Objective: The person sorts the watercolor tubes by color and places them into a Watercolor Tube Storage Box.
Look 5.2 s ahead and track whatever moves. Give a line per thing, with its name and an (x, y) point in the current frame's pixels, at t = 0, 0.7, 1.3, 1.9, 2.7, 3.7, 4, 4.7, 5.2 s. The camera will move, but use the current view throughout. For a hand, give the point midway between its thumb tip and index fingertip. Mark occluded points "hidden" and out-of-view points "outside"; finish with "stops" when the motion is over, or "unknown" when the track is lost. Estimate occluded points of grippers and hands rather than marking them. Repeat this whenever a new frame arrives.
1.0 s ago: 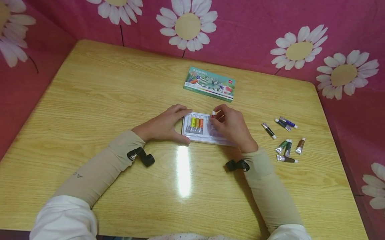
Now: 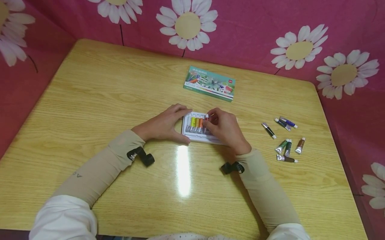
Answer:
right hand: (207, 120) (206, 120) (205, 121) (204, 121) (207, 121) (224, 113) (230, 111) (248, 107) (261, 105)

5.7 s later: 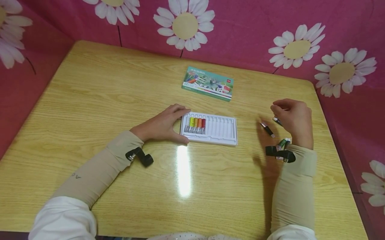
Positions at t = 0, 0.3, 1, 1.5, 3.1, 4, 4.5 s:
bright blue watercolor tube: (287, 122) (287, 122) (287, 122) (287, 122) (287, 121) (285, 121) (283, 115)
right hand: (271, 104) (274, 105) (280, 111) (281, 109) (290, 117) (282, 116) (279, 112)

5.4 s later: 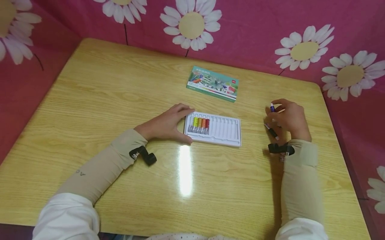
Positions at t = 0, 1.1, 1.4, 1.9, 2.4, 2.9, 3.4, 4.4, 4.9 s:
bright blue watercolor tube: (273, 111) (247, 114) (240, 115) (230, 116) (222, 119) (217, 121) (213, 122) stops
right hand: (268, 110) (246, 111) (238, 113) (230, 115) (222, 118) (218, 119) (214, 120) stops

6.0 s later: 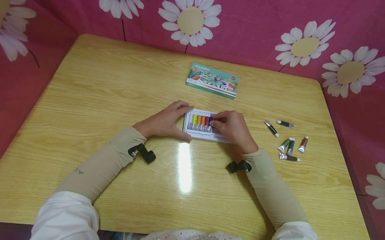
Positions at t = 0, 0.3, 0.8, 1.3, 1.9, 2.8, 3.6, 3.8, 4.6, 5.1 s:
right hand: (213, 120) (213, 120) (214, 120) (220, 117) (243, 109) (274, 108) unknown

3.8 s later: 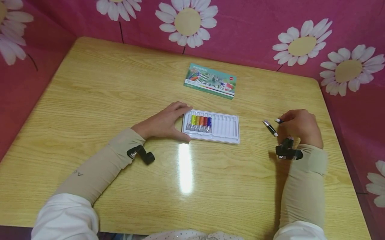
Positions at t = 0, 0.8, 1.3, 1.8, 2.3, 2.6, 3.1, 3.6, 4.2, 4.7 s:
dark navy watercolor tube: (282, 123) (281, 123) (280, 123) (278, 122) (270, 119) (266, 116) (253, 117) (247, 118) (234, 120) (228, 122)
right hand: (278, 125) (279, 118) (276, 118) (274, 121) (268, 116) (264, 113) (253, 113) (248, 113) (235, 115) (229, 117)

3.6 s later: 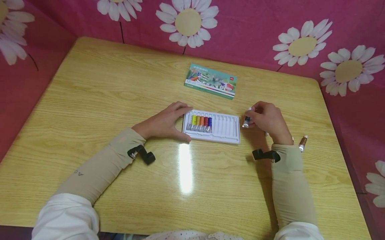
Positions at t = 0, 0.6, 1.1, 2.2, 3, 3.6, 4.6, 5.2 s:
dark navy watercolor tube: (247, 118) (235, 120) (228, 122) (216, 122) stops
right hand: (248, 113) (235, 115) (229, 117) (218, 117) (216, 119) stops

